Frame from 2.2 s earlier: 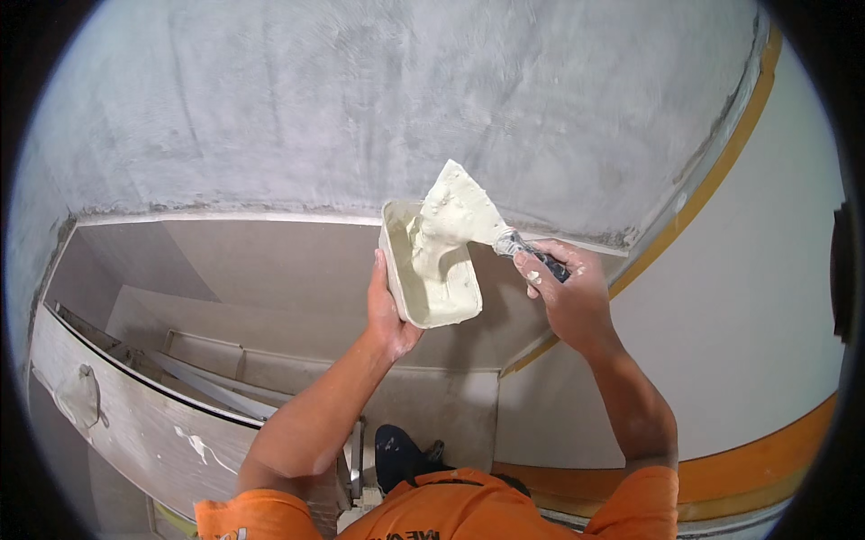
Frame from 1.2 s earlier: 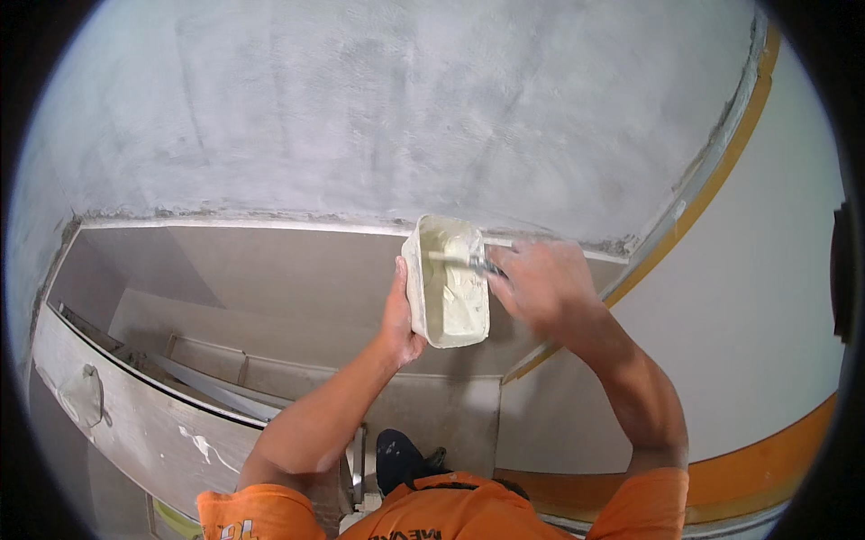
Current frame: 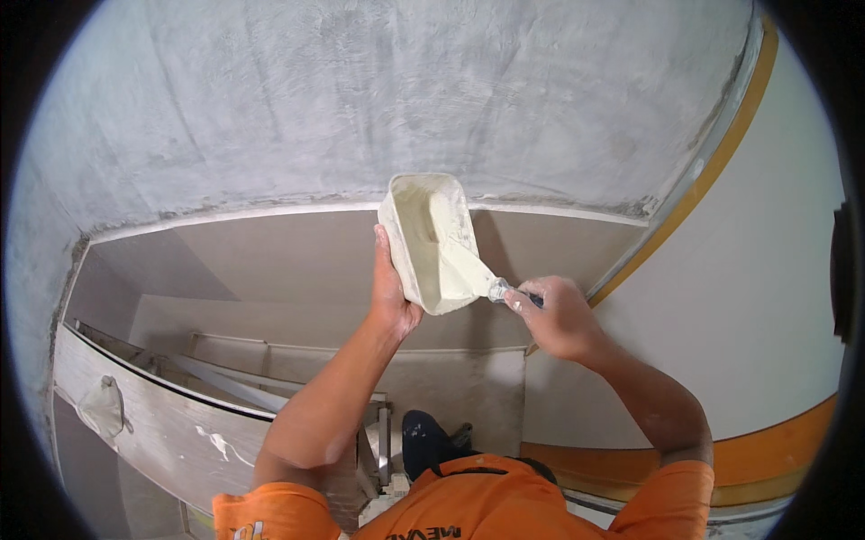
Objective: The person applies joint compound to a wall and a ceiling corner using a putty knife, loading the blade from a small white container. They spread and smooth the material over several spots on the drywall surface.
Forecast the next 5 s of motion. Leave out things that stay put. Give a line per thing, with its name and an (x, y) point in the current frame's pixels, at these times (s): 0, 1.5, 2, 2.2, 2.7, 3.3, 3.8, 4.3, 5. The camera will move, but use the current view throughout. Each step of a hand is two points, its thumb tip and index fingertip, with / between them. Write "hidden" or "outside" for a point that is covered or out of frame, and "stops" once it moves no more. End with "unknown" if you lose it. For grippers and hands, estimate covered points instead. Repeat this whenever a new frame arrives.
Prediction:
small white plastic container: (428, 243) (451, 258) (457, 255) (457, 256) (460, 262) (463, 269) (456, 263) (461, 270) (429, 243)
putty knife with black and red handle: (484, 279) (481, 246) (512, 198) (524, 185) (491, 252) (490, 252) (498, 308) (533, 293) (472, 310)
left hand: (379, 228)/(421, 220) (397, 240)/(444, 233) (404, 244)/(452, 236) (405, 244)/(453, 237) (408, 245)/(457, 241) (413, 242)/(464, 243) (403, 238)/(450, 239) (414, 246)/(458, 248) (383, 238)/(417, 227)
right hand: (510, 293)/(525, 311) (506, 266)/(503, 287) (540, 240)/(541, 239) (549, 236)/(554, 229) (519, 273)/(528, 258) (530, 284)/(525, 267) (528, 329)/(527, 306) (554, 325)/(537, 317) (482, 357)/(488, 318)

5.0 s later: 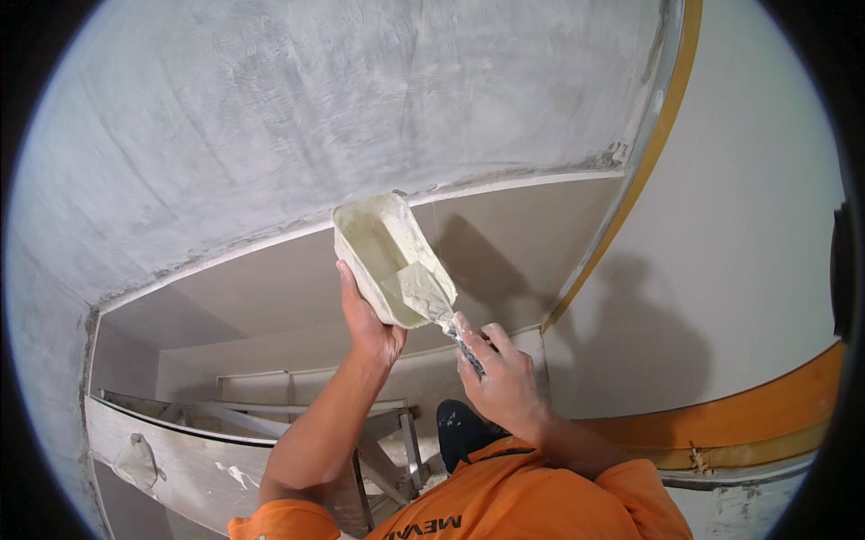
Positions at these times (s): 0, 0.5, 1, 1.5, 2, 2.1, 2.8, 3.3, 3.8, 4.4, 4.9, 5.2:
small white plastic container: (389, 256) (356, 255) (384, 257) (373, 249) (408, 262) (407, 267) (404, 264) (373, 252) (365, 256) (407, 264) (421, 266) (418, 264)
putty knife with black and red handle: (441, 315) (466, 338) (434, 317) (485, 335) (463, 309) (451, 310) (457, 259) (505, 262) (448, 321) (461, 255) (473, 286) (473, 294)
left hand: (342, 263)/(376, 243) (309, 271)/(348, 246) (339, 264)/(379, 240) (321, 257)/(358, 233) (359, 248)/(400, 239) (363, 255)/(406, 251) (365, 261)/(409, 259) (332, 268)/(375, 244) (321, 278)/(358, 249) (357, 257)/(397, 243) (375, 258)/(419, 253) (372, 258)/(416, 252)
right hand: (461, 360)/(457, 320) (489, 370)/(488, 334) (452, 336)/(441, 353) (511, 356)/(508, 358) (484, 285)/(490, 274) (471, 288)/(487, 279) (481, 226)/(480, 237) (540, 274)/(537, 264) (469, 354)/(471, 338) (494, 269)/(489, 248) (496, 279)/(486, 279) (495, 292)/(488, 292)

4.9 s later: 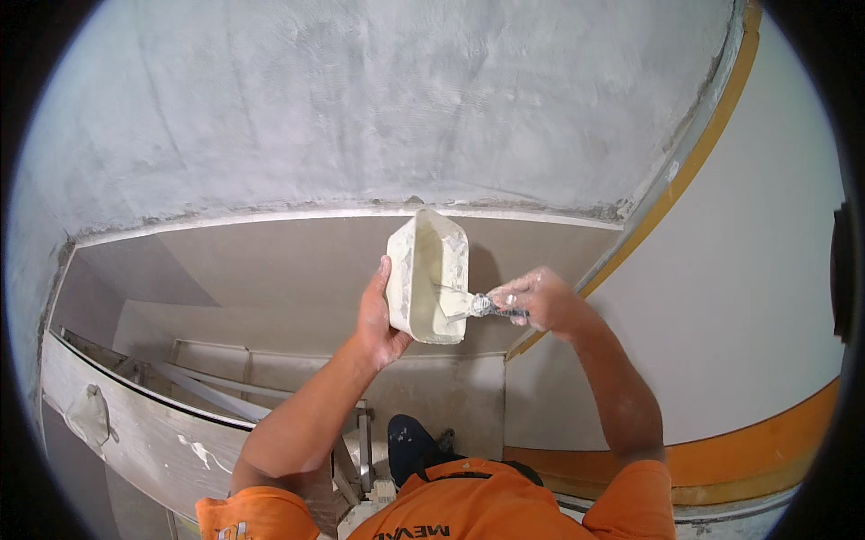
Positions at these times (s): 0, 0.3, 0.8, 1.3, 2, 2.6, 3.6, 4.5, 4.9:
small white plastic container: (427, 275) (425, 273) (413, 267) (428, 273) (429, 275) (438, 294) (484, 258) (473, 236) (444, 210)
putty knife with black and red handle: (474, 305) (473, 312) (452, 306) (483, 250) (486, 256) (494, 309) (553, 161) (597, 218) (527, 229)
left hand: (386, 258)/(426, 262) (383, 257)/(424, 261) (368, 256)/(409, 251) (382, 263)/(430, 257) (382, 266)/(433, 262) (399, 272)/(448, 273) (460, 237)/(491, 236) (435, 218)/(466, 214) (410, 201)/(440, 192)
right hand: (499, 302)/(488, 301) (495, 314)/(487, 313) (472, 310)/(457, 309) (515, 283)/(513, 269) (516, 304)/(524, 279) (524, 321)/(500, 338) (579, 168)/(587, 161) (564, 224)/(571, 229) (498, 248)/(526, 244)

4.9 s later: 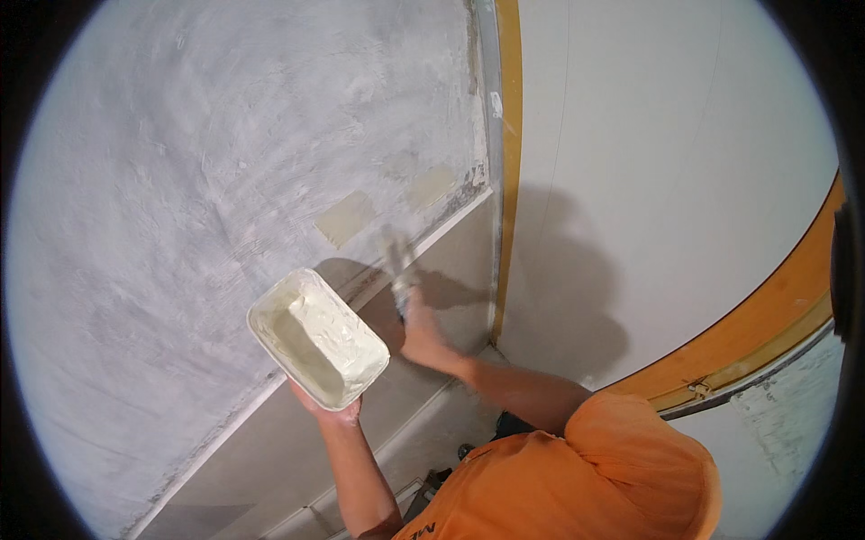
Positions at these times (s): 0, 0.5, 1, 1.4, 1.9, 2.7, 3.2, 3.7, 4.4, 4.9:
small white plastic container: (318, 339) (314, 331) (313, 333) (312, 345) (304, 358) (333, 353) (343, 367) (302, 399) (283, 416) (281, 414)
putty knife with black and red handle: (401, 274) (398, 272) (462, 221) (436, 285) (381, 298) (491, 210) (485, 229) (449, 261) (427, 276) (391, 321)
left hand: (286, 359)/(301, 326) (269, 364)/(281, 331) (277, 352)/(291, 321) (278, 358)/(293, 329) (274, 374)/(286, 346) (295, 355)/(313, 332) (303, 357)/(329, 337) (274, 404)/(294, 379) (252, 420)/(269, 396) (245, 424)/(267, 398)
right hand: (391, 313)/(412, 286) (374, 305)/(393, 277) (437, 261)/(444, 254) (427, 313)/(435, 294) (386, 329)/(401, 295) (495, 224)/(491, 230) (485, 243)/(480, 252) (447, 279)/(442, 290) (419, 288)/(414, 298) (393, 325)/(394, 337)

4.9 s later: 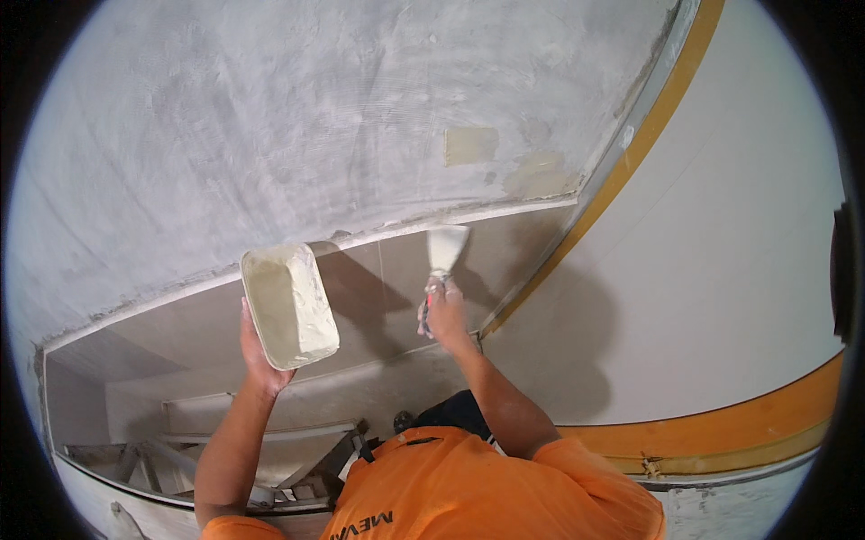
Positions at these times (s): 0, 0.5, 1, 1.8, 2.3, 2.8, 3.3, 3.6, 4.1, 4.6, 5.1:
small white plastic container: (289, 305) (287, 309) (359, 287) (394, 288) (428, 277) (428, 267) (410, 264) (412, 258) (381, 252) (382, 259) (376, 253)
putty knife with black and red handle: (441, 270) (407, 277) (419, 305) (455, 296) (566, 230) (548, 210) (567, 226) (519, 207) (569, 224) (503, 242) (484, 220)
left hand: (246, 298)/(283, 282) (242, 304)/(282, 290) (314, 270)/(360, 268) (351, 274)/(392, 273) (381, 256)/(423, 258) (375, 249)/(416, 243) (368, 249)/(400, 237) (349, 245)/(383, 233) (335, 238)/(370, 226) (346, 241)/(379, 232) (333, 239)/(365, 227)
right hand: (441, 275)/(433, 286) (413, 295)/(413, 300) (441, 329)/(436, 297) (481, 322)/(460, 320) (545, 248)/(542, 243) (518, 229)/(525, 229) (546, 237)/(556, 233) (478, 219)/(487, 221) (544, 239)/(560, 234) (496, 268)/(510, 253) (460, 255)/(488, 238)

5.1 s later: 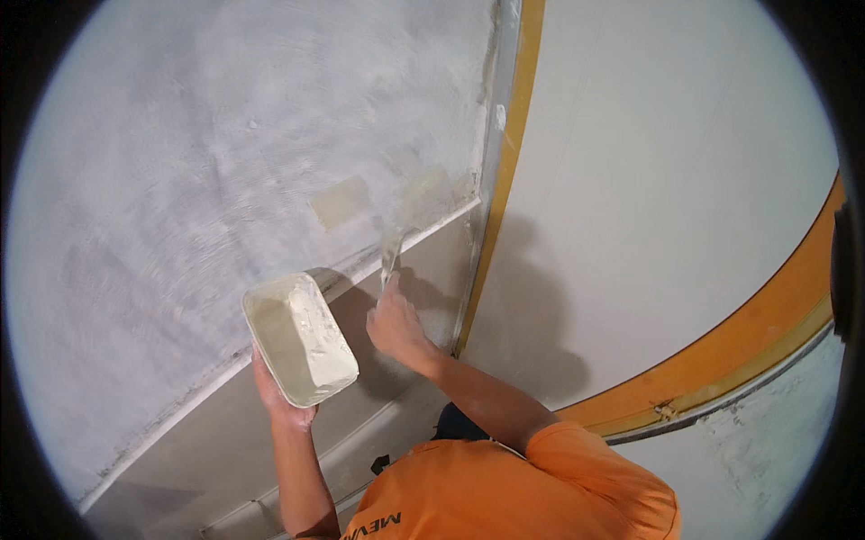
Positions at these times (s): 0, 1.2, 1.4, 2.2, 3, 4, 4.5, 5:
small white plastic container: (300, 339) (310, 337) (299, 333) (259, 425) (257, 428) (243, 445) (251, 470) (254, 474)
putty knife with black and red handle: (391, 262) (417, 265) (399, 303) (364, 312) (395, 252) (287, 418) (278, 461) (286, 463)
left hand: (258, 342)/(281, 319) (258, 337)/(291, 318) (250, 340)/(283, 316) (212, 431)/(245, 403) (208, 437)/(248, 409) (200, 464)/(228, 426) (218, 498)/(236, 456) (225, 504)/(239, 462)
right hand: (381, 305)/(403, 276) (411, 294)/(422, 279) (405, 336)/(413, 302) (385, 335)/(390, 314) (410, 258)/(432, 254) (315, 411)/(296, 388) (303, 445)/(273, 427) (308, 448)/(282, 428)

